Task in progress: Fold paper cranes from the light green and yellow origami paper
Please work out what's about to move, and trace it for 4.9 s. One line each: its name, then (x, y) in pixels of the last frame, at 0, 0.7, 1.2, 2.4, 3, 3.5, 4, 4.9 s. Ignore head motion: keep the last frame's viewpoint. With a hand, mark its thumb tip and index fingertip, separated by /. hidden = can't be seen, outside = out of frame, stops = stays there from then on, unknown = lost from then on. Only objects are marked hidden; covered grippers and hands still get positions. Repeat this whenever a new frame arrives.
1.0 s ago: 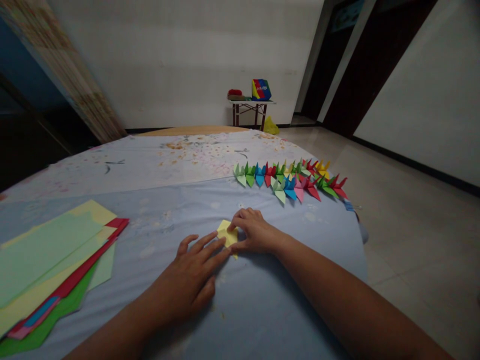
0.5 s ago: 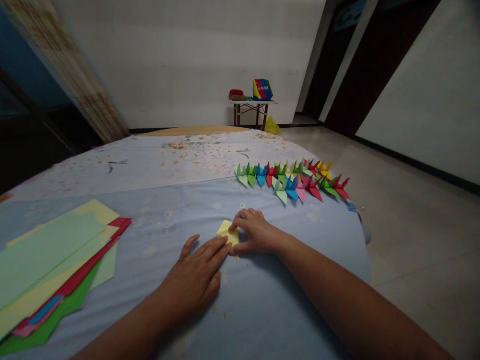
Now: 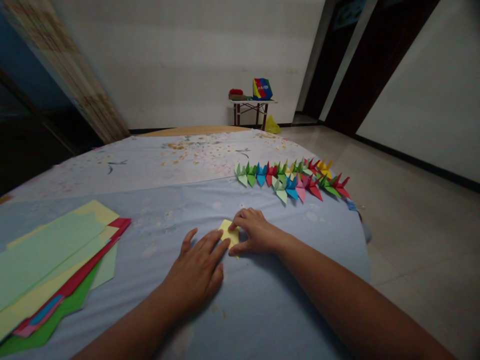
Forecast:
left hand: (222, 264)/(231, 244) (222, 261)/(228, 241) (224, 273)/(230, 248) (234, 279)/(233, 254) (223, 266)/(233, 251) (216, 260)/(230, 250) (215, 262)/(229, 244) (213, 248)/(221, 232)
right hand: (231, 256)/(229, 231) (226, 254)/(228, 228) (228, 251)/(228, 226) (216, 231)/(216, 208) (227, 219)/(228, 211) (231, 239)/(230, 231) (231, 239)/(230, 233) (230, 236)/(230, 223)

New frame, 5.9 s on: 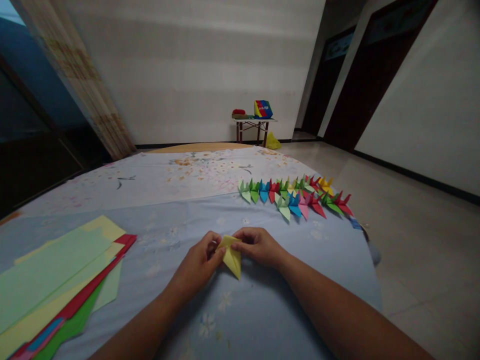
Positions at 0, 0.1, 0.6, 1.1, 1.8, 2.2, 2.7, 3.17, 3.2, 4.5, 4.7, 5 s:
left hand: (227, 247)/(226, 248) (228, 246)/(227, 248) (227, 246)/(230, 244) (228, 246)/(229, 245) (229, 248)/(230, 248) (226, 247)/(230, 244) (228, 244)/(233, 244) (230, 247)/(229, 233) (230, 248)/(229, 235) (229, 244)/(229, 252) (229, 243)/(229, 248) (225, 239)/(225, 247)

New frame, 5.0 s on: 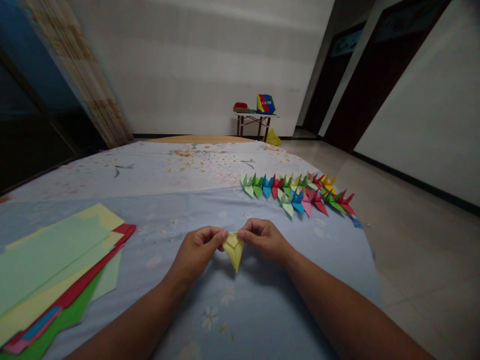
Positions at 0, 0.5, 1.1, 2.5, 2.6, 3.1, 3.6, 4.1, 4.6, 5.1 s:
yellow folded origami paper: (234, 249) (236, 258) (233, 251) (234, 240) (234, 240) (230, 242) (228, 240) (225, 233) (223, 239) (228, 231)
left hand: (230, 233)/(229, 241) (233, 237)/(233, 245) (229, 234)/(229, 241) (232, 242)/(232, 223) (230, 242)/(233, 223) (230, 234)/(229, 230) (224, 228)/(223, 232) (218, 222)/(220, 225) (219, 225)/(220, 231) (221, 224)/(222, 217)
right hand: (239, 234)/(243, 240) (233, 238)/(236, 242) (238, 236)/(239, 238) (243, 226)/(238, 230) (243, 224)/(239, 229) (241, 225)/(239, 222) (236, 234)/(239, 221) (241, 231)/(236, 227) (238, 242)/(232, 239) (241, 238)/(239, 238)

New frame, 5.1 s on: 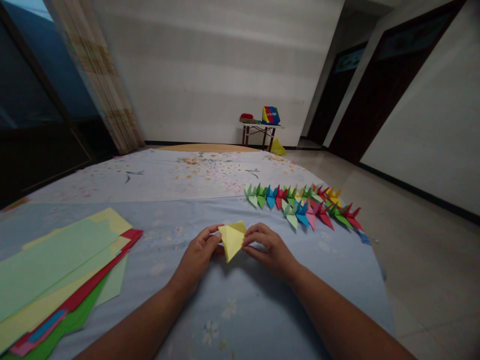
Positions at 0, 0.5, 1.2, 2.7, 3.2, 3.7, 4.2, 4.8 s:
yellow folded origami paper: (232, 240) (232, 240) (238, 248) (237, 256) (230, 252) (226, 251) (226, 256) (230, 255)
left hand: (226, 233)/(226, 226) (228, 236)/(227, 223) (234, 254)/(234, 239) (235, 245)/(241, 248) (230, 242)/(232, 241) (230, 239)/(230, 237) (233, 241)/(232, 242) (240, 246)/(238, 245)
right hand: (245, 249)/(242, 248) (243, 250)/(246, 247) (251, 230)/(254, 236) (256, 224)/(251, 227) (241, 241)/(242, 245) (246, 235)/(239, 244) (240, 245)/(236, 244) (238, 244)/(242, 247)

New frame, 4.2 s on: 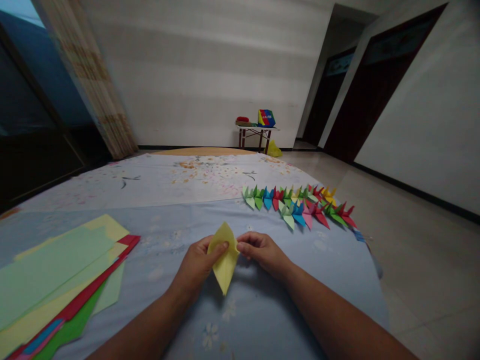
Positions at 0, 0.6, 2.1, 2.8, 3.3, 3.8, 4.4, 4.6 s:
yellow folded origami paper: (224, 258) (229, 257) (234, 269) (236, 273) (236, 275) (237, 279) stops
left hand: (231, 243)/(231, 244) (238, 247)/(236, 246) (242, 271)/(244, 247) (242, 277)/(247, 253) (242, 280)/(249, 253) (244, 283)/(250, 258) stops
right hand: (238, 247)/(235, 246) (236, 246)/(240, 249) (239, 244)/(240, 249) (240, 244)/(242, 248) (241, 243)/(245, 247) (242, 244)/(246, 245) (246, 247)/(243, 247) (248, 247)/(244, 247)

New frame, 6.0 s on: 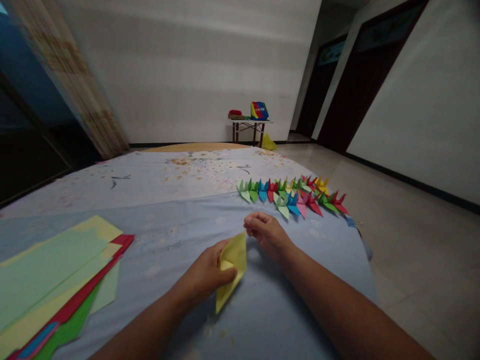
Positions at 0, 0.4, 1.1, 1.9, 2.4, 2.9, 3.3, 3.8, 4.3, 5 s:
yellow folded origami paper: (232, 269) (230, 264) (227, 251) (219, 249) (219, 249) (217, 252) (220, 258) (222, 260) (228, 236) (229, 242)
left hand: (239, 274)/(245, 246) (235, 268)/(236, 236) (231, 261)/(227, 229) (226, 244)/(222, 229) (229, 239)/(224, 237) (228, 236)/(225, 239) (234, 243)/(230, 245) (235, 247)/(231, 249) (217, 229)/(228, 231) (226, 238)/(226, 246)
right hand: (246, 222)/(246, 224) (235, 241)/(238, 244) (234, 239)/(238, 242) (230, 235)/(232, 231) (222, 251)/(232, 252) (223, 257)/(230, 253) (230, 237)/(233, 240) (230, 236)/(231, 239) (235, 229)/(238, 233) (233, 234)/(236, 237)

